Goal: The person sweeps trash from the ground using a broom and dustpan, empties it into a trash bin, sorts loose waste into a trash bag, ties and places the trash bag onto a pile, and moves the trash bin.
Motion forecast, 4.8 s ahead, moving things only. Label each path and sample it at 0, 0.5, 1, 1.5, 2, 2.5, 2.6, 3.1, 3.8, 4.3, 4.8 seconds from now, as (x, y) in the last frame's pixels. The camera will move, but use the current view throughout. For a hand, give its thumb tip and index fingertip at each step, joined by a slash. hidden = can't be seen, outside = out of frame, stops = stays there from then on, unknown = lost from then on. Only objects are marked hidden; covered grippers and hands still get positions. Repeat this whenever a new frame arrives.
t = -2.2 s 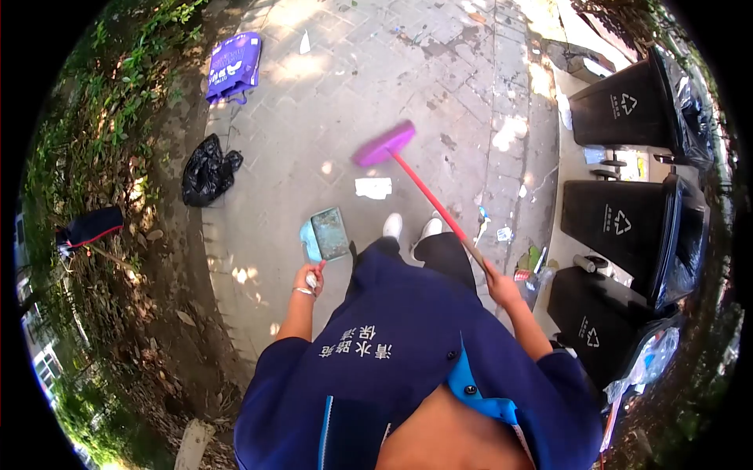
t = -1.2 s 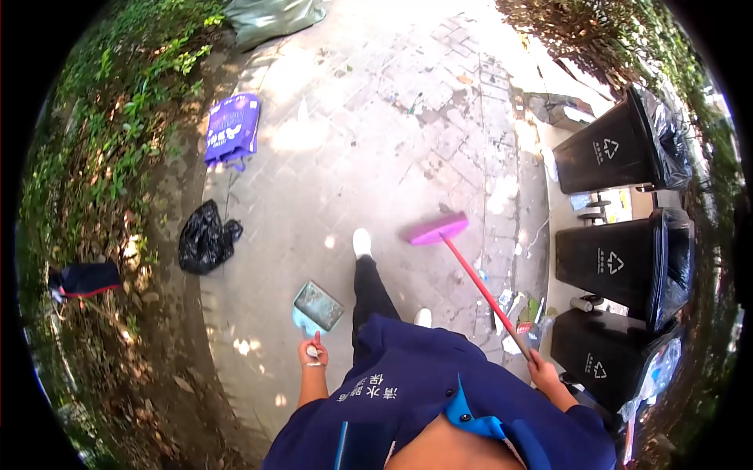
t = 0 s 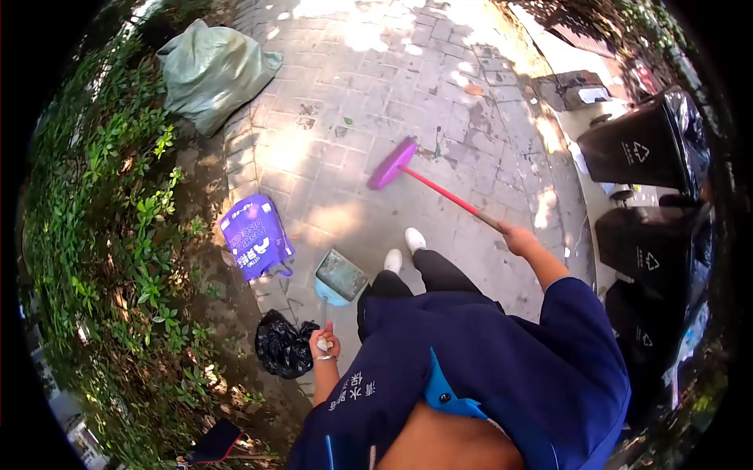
purple broom with red handle: (429, 184) (548, 281) (511, 149) (575, 254) (562, 343) (472, 408) (475, 415) (572, 426) (569, 447) (582, 441) (583, 429)
light blue long-handled dustpan: (339, 280) (345, 233) (423, 198) (521, 198) (567, 209) (581, 272) (581, 287) (586, 358) (602, 392) (594, 400) (585, 402)
left hand: (319, 329)/(325, 324) (319, 276)/(322, 274) (368, 258)/(371, 255) (477, 215)/(481, 217) (543, 188)/(541, 188) (585, 240)/(584, 239) (591, 258)/(591, 257) (602, 335)/(602, 334) (607, 381)/(606, 381) (592, 416)/(591, 417) (579, 411)/(578, 413)
right hand: (505, 237)/(500, 227) (543, 359)/(547, 350) (535, 212)/(530, 198) (579, 331)/(581, 320) (507, 389)/(514, 389) (473, 391)/(473, 395) (485, 394)/(485, 397) (557, 431)/(555, 430) (555, 448)/(555, 447) (578, 437)/(578, 436) (562, 443)/(565, 440)

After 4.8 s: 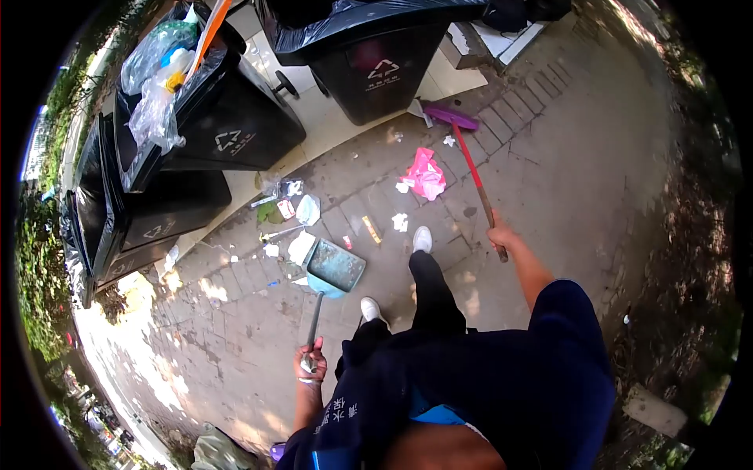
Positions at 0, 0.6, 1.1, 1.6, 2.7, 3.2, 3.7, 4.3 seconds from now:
purple broom with red handle: (471, 164) (393, 276) (360, 318) (389, 235) (256, 256) (276, 304) (311, 336) (320, 299)
light blue long-handled dustpan: (333, 270) (333, 291) (339, 297) (330, 299) (283, 352) (276, 353) (280, 355) (272, 346)
pink plastic bag: (425, 174) (401, 231) (370, 273) (356, 253) (318, 323) (313, 315) stops
white crumpled paper sheet: (301, 247) (301, 247) (301, 247) (301, 247) (301, 247) (303, 263) hidden hidden
green vegetable leaf: (269, 213) (269, 213) (269, 213) (269, 213) (269, 213) (279, 265) hidden hidden
pale blue face mask: (308, 210) (308, 210) (308, 210) (308, 210) (308, 210) (293, 259) (280, 305) (284, 297)
left hand: (303, 346)/(308, 345) (335, 312)/(338, 313) (348, 318)/(351, 319) (333, 316)/(339, 312) (306, 377)/(309, 377) (292, 370)/(296, 368) (294, 361)/(296, 360) (283, 357)/(286, 356)
right hand: (489, 232)/(493, 210) (415, 358)/(426, 331) (454, 396)/(451, 365) (450, 298)/(444, 271) (296, 291)/(291, 264) (346, 338)/(327, 315) (400, 374)/(376, 353) (370, 350)/(370, 315)

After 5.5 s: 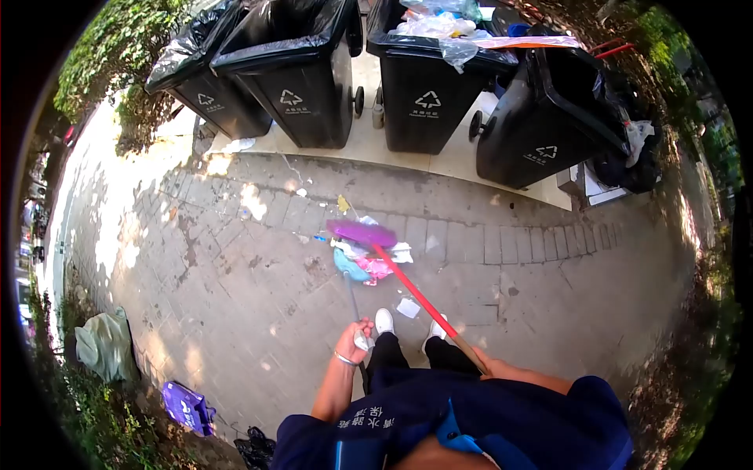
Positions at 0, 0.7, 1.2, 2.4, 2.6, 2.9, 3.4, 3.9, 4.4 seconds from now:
purple broom with red handle: (408, 284) (497, 89) (526, 79) (469, 163) (427, 249) (401, 223) (409, 268) (487, 327) (508, 330)
light blue long-handled dustpan: (352, 264) outside outside (332, 351) (379, 385) (415, 399) (444, 377) (464, 390) (458, 387)
pink plastic bag: (374, 269) outside (400, 15) stops
red and white packet: (369, 276) (369, 276) (369, 276) (369, 276) (369, 276) (369, 276) (369, 276) (435, 331) hidden
left hand: (362, 324)/(366, 320) (467, 232)/(452, 190) (424, 132)/(420, 116) (418, 401)/(406, 397) (430, 420)/(427, 415) (470, 431)/(469, 427) (488, 418)/(490, 411) (483, 398)/(485, 398) (483, 388)/(485, 386)
right hand: (483, 376)/(474, 346) (542, 272)/(552, 234) (554, 232)/(561, 208) (560, 270)/(560, 250) (527, 292)/(516, 273) (456, 243)/(442, 230) (487, 269)/(464, 259) (580, 307)/(560, 295) (553, 342)/(542, 320)

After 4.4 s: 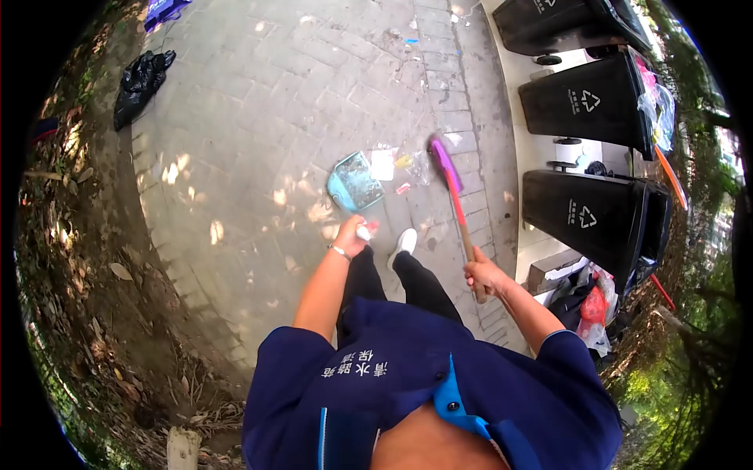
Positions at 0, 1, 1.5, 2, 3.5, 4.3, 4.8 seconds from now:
purple broom with red handle: (458, 206) (394, 182) (444, 238) (420, 265) (526, 205) (523, 179) (538, 65)
light blue long-handled dustpan: (354, 184) (332, 203) (352, 225) (348, 240) hidden (642, 48) (491, 9)
left hand: (362, 218)/(365, 220) (335, 231)/(337, 234) (329, 271)/(332, 273) (338, 271)/(339, 275) (672, 66)/(668, 72) (590, 57)/(595, 51) (460, 38)/(460, 40)
right hand: (469, 268)/(478, 247) (441, 274)/(440, 241) (504, 327)/(503, 299) (451, 346)/(456, 321) (505, 246)/(504, 242) (499, 231)/(498, 230) (541, 113)/(537, 111)

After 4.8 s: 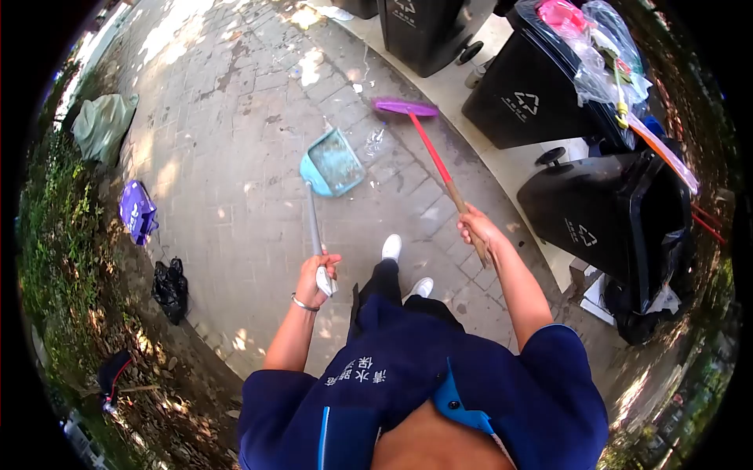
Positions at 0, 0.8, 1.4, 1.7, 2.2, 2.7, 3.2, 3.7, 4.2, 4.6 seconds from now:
purple broom with red handle: (432, 150) (410, 242) (503, 206) (597, 217) (639, 315) (611, 362) (579, 391) (520, 406) (524, 409) (545, 433)
light blue long-handled dustpan: (331, 166) (382, 207) (620, 230) (704, 306) (704, 292) (716, 311) (698, 344) (645, 359) (605, 359) (588, 356)
left hand: (324, 255)/(326, 252) (339, 254)/(344, 254) (433, 444)/(443, 431) (540, 432)/(546, 417) (597, 361)/(602, 353) (602, 382)/(607, 376) (611, 399)/(617, 392) (593, 402)/(597, 396) (575, 397)/(577, 393) (565, 392)/(565, 388)
right hand: (460, 218)/(458, 212) (463, 345)/(470, 322) (489, 388)/(504, 378) (516, 388)/(528, 381) (563, 412)/(562, 409) (560, 412)/(557, 413) (566, 418)/(566, 416) (477, 422)/(474, 419) (481, 424)/(478, 425) (493, 448)/(491, 447)

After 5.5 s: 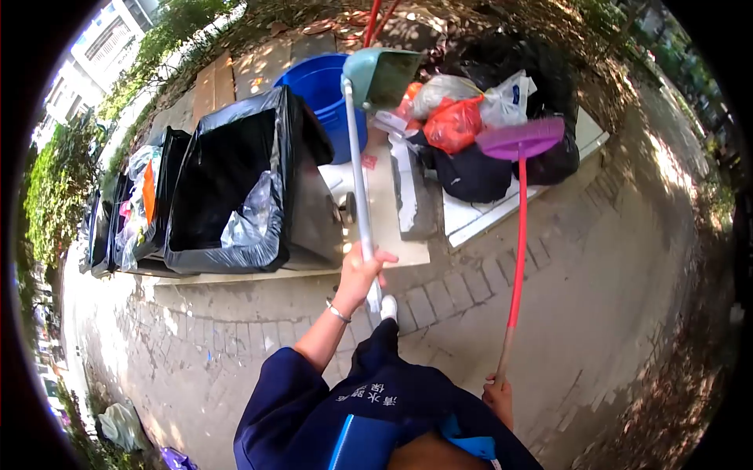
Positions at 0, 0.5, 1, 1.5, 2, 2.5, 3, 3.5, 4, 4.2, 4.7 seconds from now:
purple broom with red handle: (522, 229) (484, 67) (350, 98) (380, 28) stops
light blue long-handled dustpan: (379, 80) (285, 66) (325, 59) (338, 58) stops
white mailer bag with black lettering: (239, 229) (239, 229) (239, 229) (239, 229) (239, 229) (293, 239) (285, 231) (299, 255) (232, 194) (192, 178) (146, 215)
clear plastic bag of food waste: (261, 200) (261, 200) (261, 200) (261, 200) (261, 200) (253, 194) (266, 182) (280, 195) (181, 160) (144, 151) (121, 192)
long orange and pink plastic package: (148, 192) (148, 192) (148, 192) (148, 192) (148, 192) (148, 192) (148, 192) (148, 192) (148, 192) (146, 192) (157, 217)
left hand: (378, 262)/(377, 247) (345, 93)/(330, 92) (323, 278)/(323, 274) (304, 411)/(305, 410) (237, 401)/(238, 401) (223, 388)/(225, 388) (226, 418)/(227, 420) (195, 370)/(199, 373) (208, 358)/(211, 356) (202, 355)/(204, 352) (203, 377)/(205, 377)
right hand: (487, 385)/(490, 379) (475, 228)/(476, 218) (372, 103)/(372, 106) (236, 133)/(231, 109) (244, 252)/(226, 240) (297, 226)/(293, 227) (283, 212)/(267, 201) (302, 241)/(300, 240) (223, 172)/(227, 162) (171, 158)/(179, 146) (140, 200)/(137, 189)

